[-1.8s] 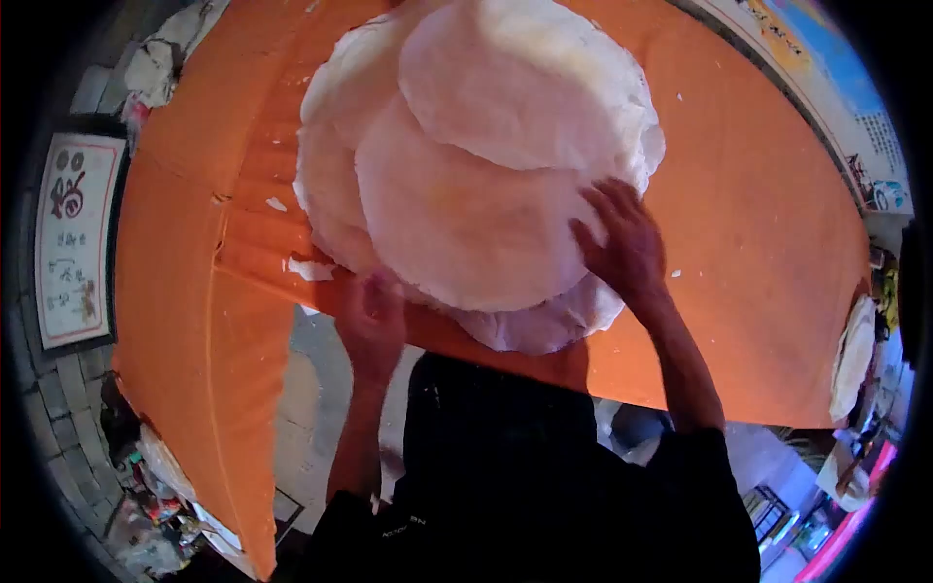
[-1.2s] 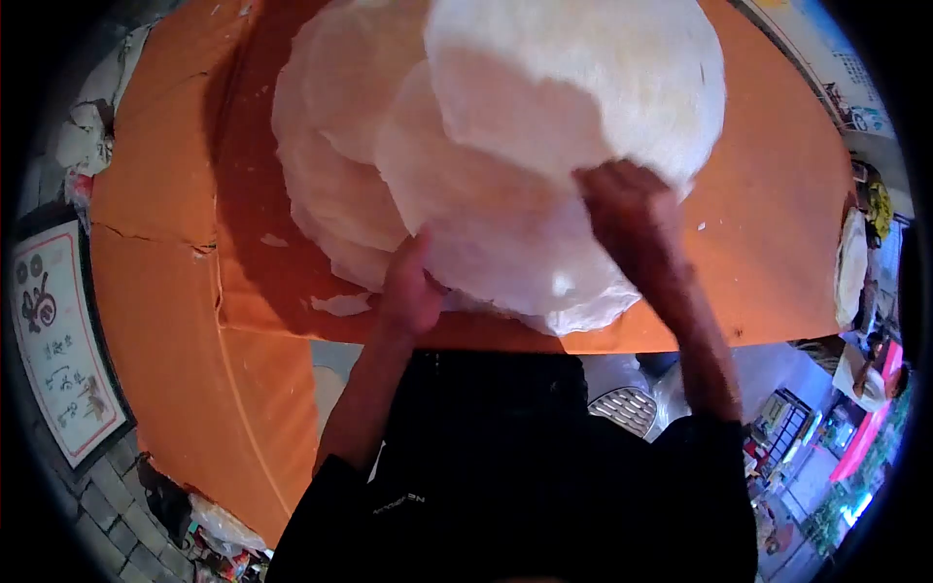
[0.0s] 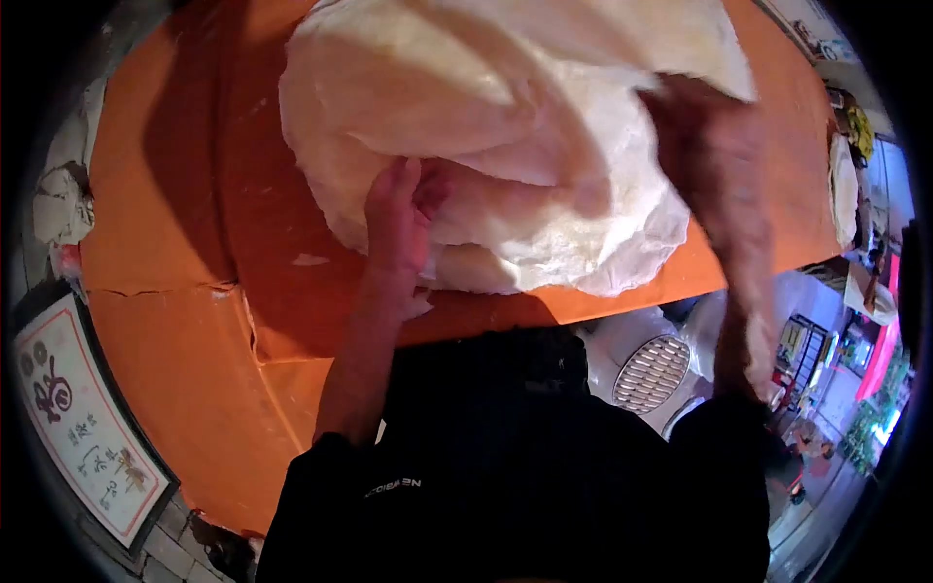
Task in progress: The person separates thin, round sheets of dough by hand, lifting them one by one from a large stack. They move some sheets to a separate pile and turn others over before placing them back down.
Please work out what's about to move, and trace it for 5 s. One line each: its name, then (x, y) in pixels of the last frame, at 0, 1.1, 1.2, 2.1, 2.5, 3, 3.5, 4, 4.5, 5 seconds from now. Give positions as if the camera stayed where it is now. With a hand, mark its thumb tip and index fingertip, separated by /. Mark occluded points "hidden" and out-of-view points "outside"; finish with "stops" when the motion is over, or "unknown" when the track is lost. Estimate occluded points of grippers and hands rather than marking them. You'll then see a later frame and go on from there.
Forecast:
bunch of thin round dough sheets: (627, 36) (403, 54) (436, 3) (487, 71) (529, 51) (509, 82) (666, 59) (451, 115) (425, 131) (421, 110)
left hand: (408, 158)/(420, 158) (360, 124)/(388, 112) (384, 150)/(404, 146) (456, 125)/(481, 122) (459, 171)/(471, 170) (492, 146)/(492, 144) (421, 217)/(420, 211) (388, 219)/(396, 214) (381, 210)/(389, 200) (387, 199)/(384, 187)
right hand: (656, 102)/(657, 96) (455, 109)/(455, 92) (497, 1)/outside (542, 136)/(542, 110) (588, 98)/(580, 95) (564, 139)/(564, 129) (672, 54)/(652, 29) (514, 177)/(501, 164) (424, 203)/(434, 188) (436, 162)/(446, 142)

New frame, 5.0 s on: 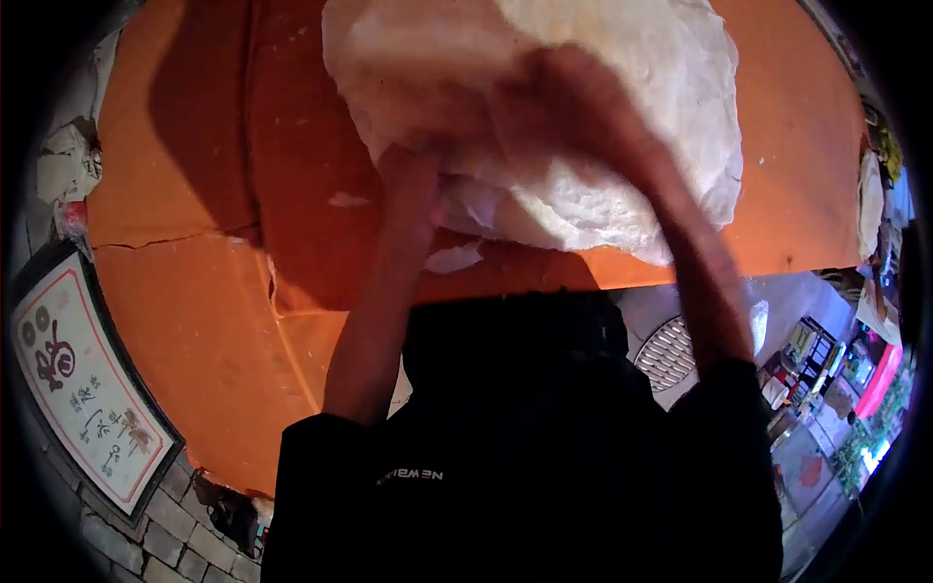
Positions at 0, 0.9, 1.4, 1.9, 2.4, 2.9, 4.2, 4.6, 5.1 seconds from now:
bunch of thin round dough sheets: (503, 36) (607, 96) (782, 97) outside outside (449, 13) (519, 12) (799, 42) (807, 75)
left hand: (446, 133)/(440, 122) (547, 183)/(556, 180) (481, 146)/(487, 146) (426, 102)/(426, 96) (408, 118)/(407, 105) (390, 99)/(396, 84) (452, 180)/(458, 168) (444, 182)/(448, 173) (419, 198)/(430, 185)
right hand: (518, 92)/(527, 75) (653, 205)/(637, 184) (816, 117)/(811, 101) (687, 21)/(667, 16) (559, 37)/(560, 35) (506, 69)/(512, 59) (637, 12)/(652, 20) unknown

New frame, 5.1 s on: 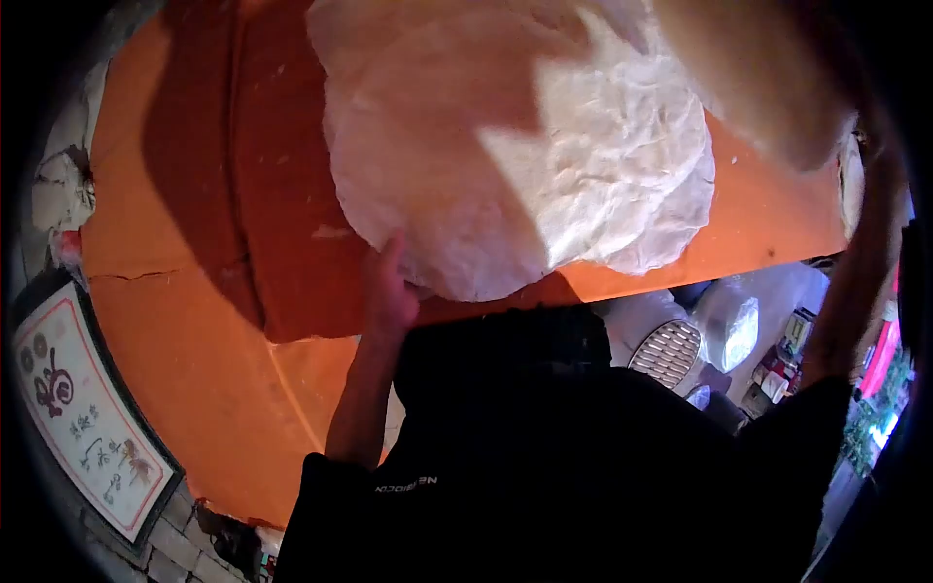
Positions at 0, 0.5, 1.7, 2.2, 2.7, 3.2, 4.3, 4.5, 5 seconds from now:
bunch of thin round dough sheets: (758, 73) (455, 143) (499, 140) (521, 141) (784, 192) (753, 191) (780, 188) stops
bunch of thin round dough sheets: hidden hidden hidden hidden hidden hidden outside (661, 83) (658, 82)
left hand: (399, 229)/(409, 215) (400, 253)/(412, 238) (356, 179)/(366, 163) (414, 191)/(392, 170) (775, 148)/(753, 122) (755, 198)/(753, 179) (600, 146)/(596, 134) (582, 125)/(595, 112) (625, 141)/(605, 119)
right hand: (727, 21)/(732, 31) (439, 256)/(455, 247) (630, 120)/(613, 105) (616, 116)/(621, 102) (829, 211)/(819, 197) (795, 227)/(807, 226) (731, 74)/(727, 59) (666, 177)/(672, 174) (663, 141)/(667, 134)

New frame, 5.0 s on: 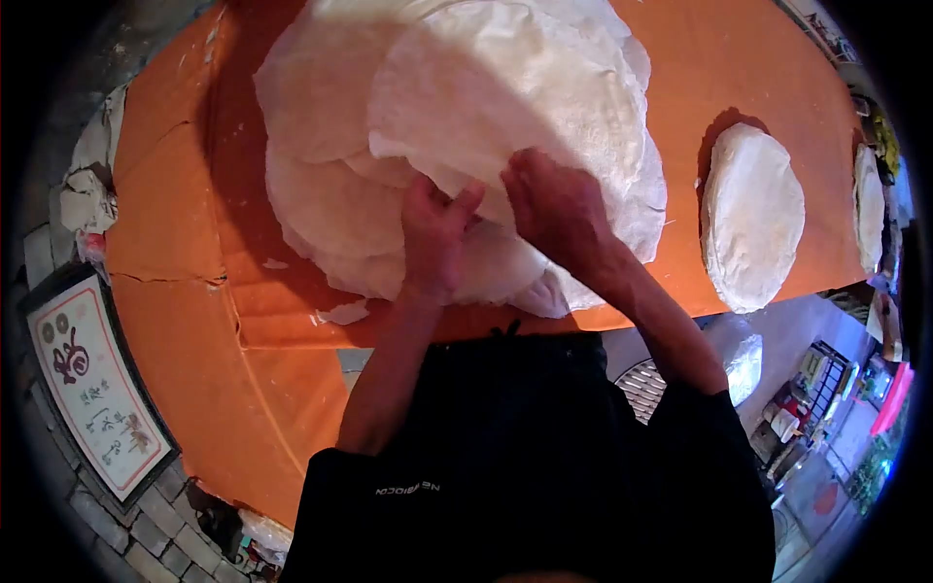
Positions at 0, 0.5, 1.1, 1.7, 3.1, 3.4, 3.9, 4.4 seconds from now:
bunch of thin round dough sheets: (503, 109) (522, 70) (540, 76) (442, 142) outside outside (370, 133) (343, 114)
thin round dough sheet: (474, 197) (489, 164) (455, 178) hidden hidden hidden hidden hidden
left hand: (469, 184)/(461, 161) (443, 215)/(441, 196) (386, 230)/(409, 213) (381, 229)/(403, 215) (317, 104)/(324, 108) (378, 161)/(388, 157) (469, 220)/(460, 213) (482, 230)/(467, 203)
right hand: (513, 176)/(521, 167) (625, 64)/(618, 60) (530, 163)/(524, 156) (443, 255)/(439, 246) unknown

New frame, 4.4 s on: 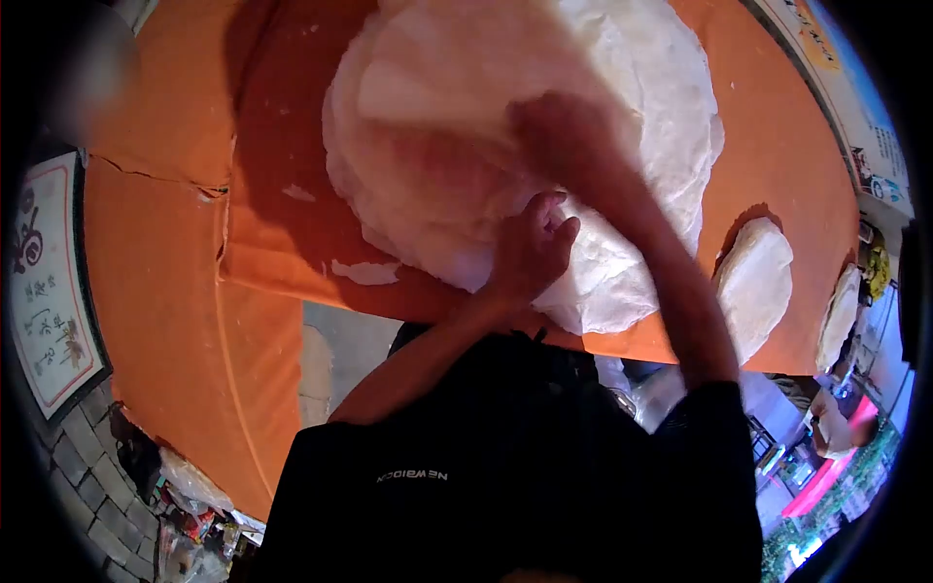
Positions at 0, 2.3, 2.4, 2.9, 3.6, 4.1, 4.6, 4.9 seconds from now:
bunch of thin round dough sheets: (488, 66) (737, 79) (782, 77) (563, 57) (546, 37) (509, 73) (458, 98) (541, 62)
left hand: (567, 239)/(558, 208) (473, 137)/(471, 134) (466, 140)/(464, 138) (471, 132)/(472, 136) (466, 133)/(485, 137) (388, 197)/(393, 195) (378, 189)/(390, 187) (373, 188)/(386, 181)
right hand: (531, 127)/(537, 121) (758, 1)/(776, 10) (778, 1)/(788, 13) (602, 129)/(594, 115) (615, 78)/(616, 77) (570, 139)/(567, 137) (476, 180)/(482, 169) (593, 42)/(585, 11)

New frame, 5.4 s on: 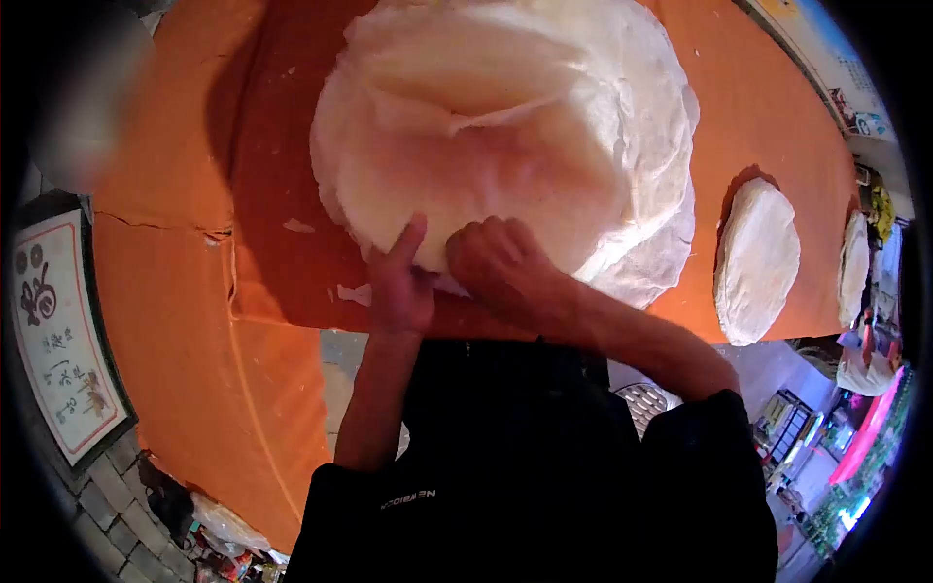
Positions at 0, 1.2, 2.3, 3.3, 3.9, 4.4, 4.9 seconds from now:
bunch of thin round dough sheets: (757, 259) (757, 259) (757, 259) (757, 259) (801, 290) (796, 282) (783, 274)
bunch of thin round dough sheets: (488, 168) (477, 221) (737, 237) (768, 272) (773, 274) (773, 270) (785, 270)
left hand: (407, 222)/(408, 195) (329, 224)/(351, 195) (593, 194)/(578, 152) (751, 233)/(738, 216) (757, 211)/(752, 189) (760, 203)/(762, 185) (680, 254)/(687, 240)
right hand: (465, 275)/(460, 259) (537, 149)/(557, 138) (806, 239)/(798, 213) (785, 309)/(786, 306) (787, 308)/(795, 305) (777, 309)/(793, 309) (777, 282)/(770, 271)

